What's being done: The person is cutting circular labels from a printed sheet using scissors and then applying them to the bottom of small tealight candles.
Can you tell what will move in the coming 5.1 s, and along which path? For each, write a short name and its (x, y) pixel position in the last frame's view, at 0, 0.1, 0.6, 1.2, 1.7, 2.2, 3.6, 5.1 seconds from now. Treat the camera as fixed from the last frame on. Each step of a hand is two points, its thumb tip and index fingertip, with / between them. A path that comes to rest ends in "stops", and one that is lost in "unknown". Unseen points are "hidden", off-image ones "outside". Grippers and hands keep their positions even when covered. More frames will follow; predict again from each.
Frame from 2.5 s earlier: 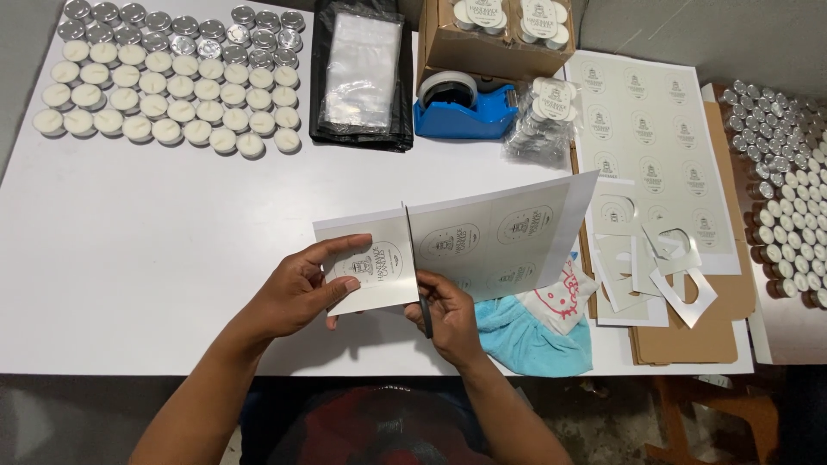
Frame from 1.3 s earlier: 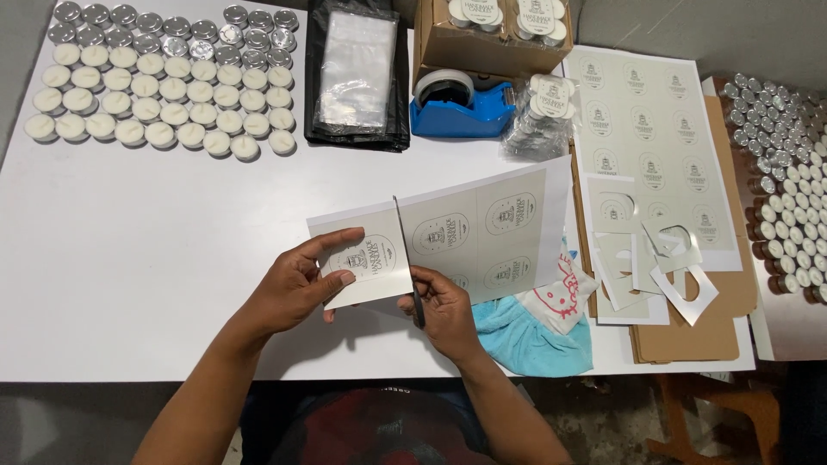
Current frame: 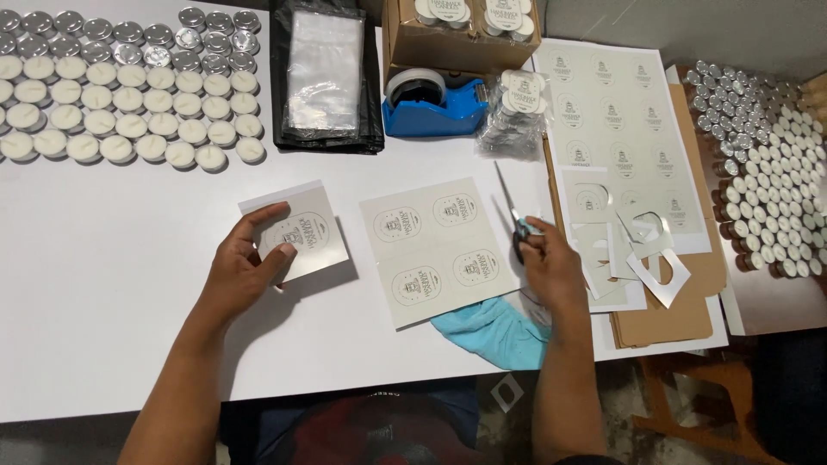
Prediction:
black-handled scissors: (516, 217) (535, 222) (527, 207) (532, 208) (532, 208) (532, 208) (488, 216) (378, 280)
printed sheet with four labels: (437, 251) (437, 251) (437, 251) (435, 246) (639, 119) (625, 181) (612, 184) (612, 184)
single printed candle label: (298, 234) (296, 234) (274, 222) (272, 214) (282, 215) (287, 215) (311, 224) (332, 193)
left hand: (287, 252)/(286, 211) (291, 255)/(276, 203) (272, 242)/(237, 201) (265, 245)/(248, 202) (276, 255)/(256, 201) (281, 251)/(259, 197) (280, 221)/(257, 183) (317, 207)/(307, 171)
right hand: (525, 248)/(529, 219) (541, 236)/(544, 222) (529, 219)/(531, 213) (518, 218)/(513, 212) (649, 209)/(656, 211) (651, 235)/(670, 234) (478, 248)/(489, 215) (381, 307)/(377, 283)

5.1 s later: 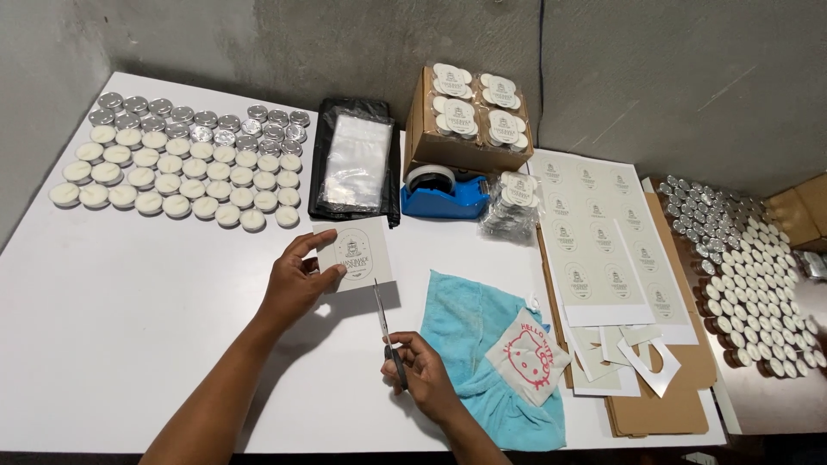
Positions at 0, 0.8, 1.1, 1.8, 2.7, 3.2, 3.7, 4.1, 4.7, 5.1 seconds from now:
black-handled scissors: (386, 338) (396, 332) (401, 331) (397, 328) (405, 328) stops
single printed candle label: (355, 256) (376, 273) (377, 275) (378, 275) (384, 285) (383, 285) (379, 285) (377, 287) (385, 298) (383, 297)
left hand: (342, 267)/(337, 236) (368, 292)/(361, 257) (373, 297)/(364, 259) (372, 297)/(364, 259) (375, 307)/(373, 268) (374, 306)/(372, 268) (369, 308)/(370, 267) (366, 310)/(369, 267) (373, 318)/(379, 276) (371, 319)/(379, 277)
right hand: (387, 364)/(385, 342) (386, 356)/(389, 333) (391, 353)/(394, 329) (389, 350)/(392, 330) (397, 351)/(402, 331) stops

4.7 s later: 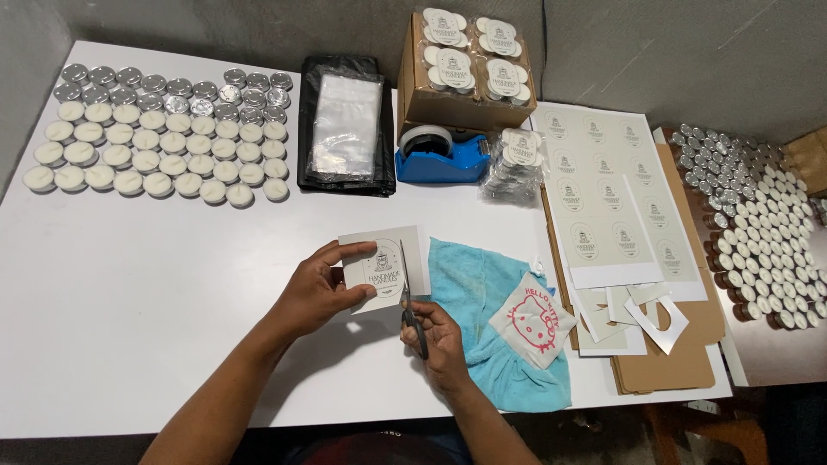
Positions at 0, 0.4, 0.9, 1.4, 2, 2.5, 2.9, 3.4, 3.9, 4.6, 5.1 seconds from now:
single printed candle label: (384, 271) (382, 270) (381, 271) (387, 280) (392, 287) (392, 287) (388, 292) stops
left hand: (373, 292)/(377, 249) (371, 293)/(376, 249) (371, 293)/(375, 248) (376, 303)/(382, 258) (381, 310)/(388, 266) (379, 311)/(389, 268) (376, 312)/(387, 270) (378, 313)/(388, 271) (371, 316)/(383, 270) (368, 317)/(384, 274) (374, 309)/(389, 267)
right hand: (404, 329)/(404, 304) (402, 330)/(405, 304) (399, 329)/(406, 304) (402, 333)/(410, 294) (411, 330)/(411, 291) (411, 329)/(409, 290) (417, 333)/(410, 297) (419, 331)/(410, 291) (416, 333)/(410, 293) (419, 339)/(415, 304) (421, 342)/(419, 283)

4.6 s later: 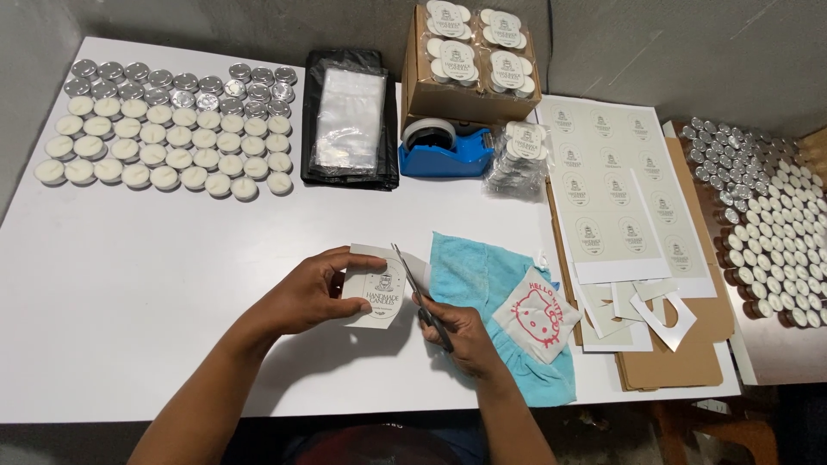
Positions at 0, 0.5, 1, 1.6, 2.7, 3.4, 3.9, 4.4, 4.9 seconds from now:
left hand: (369, 310)/(385, 267) (375, 302)/(391, 260) (375, 317)/(386, 260) (368, 317)/(384, 263) (375, 291)/(373, 246) (367, 296)/(371, 252) (366, 299)/(375, 256) (367, 304)/(378, 262) (366, 276)/(359, 234)
right hand: (421, 333)/(418, 298) (422, 335)/(421, 277) (424, 334)/(421, 292) stops

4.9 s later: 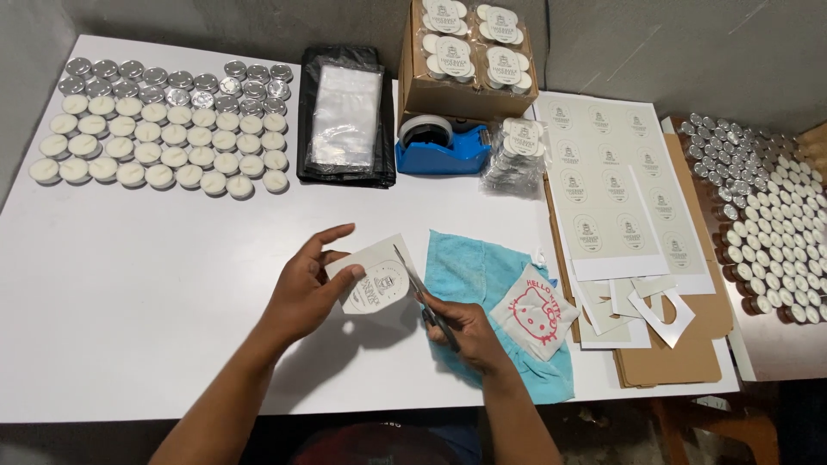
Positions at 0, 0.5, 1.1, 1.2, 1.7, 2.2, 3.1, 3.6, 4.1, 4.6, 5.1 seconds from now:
single printed candle label: (379, 283) (378, 279) (377, 280) (376, 280) (373, 280) (371, 283) (368, 289) (371, 272) stops
left hand: (361, 272)/(354, 230) (378, 294)/(368, 254) (377, 296)/(367, 255) (376, 296)/(367, 255) (373, 296)/(367, 255) (369, 300)/(370, 256) (365, 303)/(368, 259) (361, 271)/(353, 254) (371, 298)/(357, 255) (361, 295)/(350, 249) (368, 282)/(351, 249)

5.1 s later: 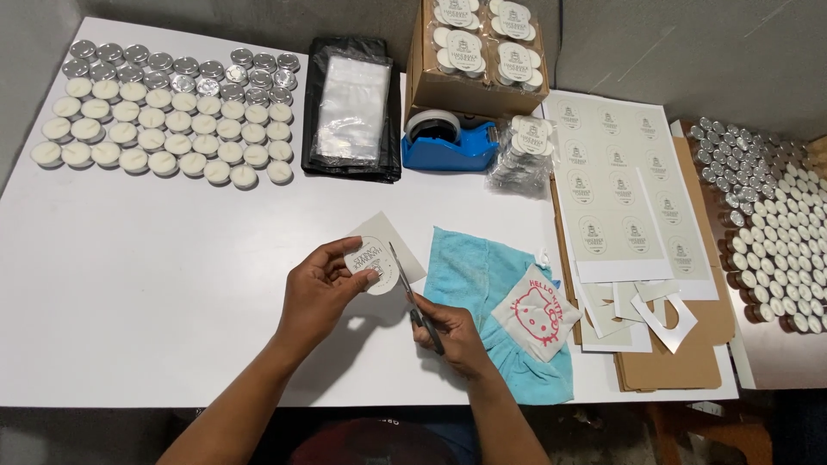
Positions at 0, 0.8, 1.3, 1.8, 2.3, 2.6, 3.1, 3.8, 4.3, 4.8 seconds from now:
single printed candle label: (371, 265) (375, 267) (374, 269) (376, 271) (375, 272) (381, 277) (382, 279) (389, 275) (393, 287) (393, 287)
left hand: (372, 277)/(355, 244) (370, 282)/(361, 249) (368, 284)/(360, 249) (371, 287)/(364, 252) (369, 286)/(363, 252) (374, 293)/(370, 258) (382, 291)/(381, 257) (379, 278)/(375, 252) (385, 292)/(387, 265) (386, 292)/(388, 264)
right hand: (413, 332)/(407, 293) (415, 328)/(408, 291) (412, 331)/(406, 304) (411, 329)/(428, 291) (409, 329)/(433, 300) (412, 327)/(434, 302) (413, 330)/(437, 308) (413, 326)/(418, 287) (417, 330)/(411, 295) (419, 326)/(407, 290)

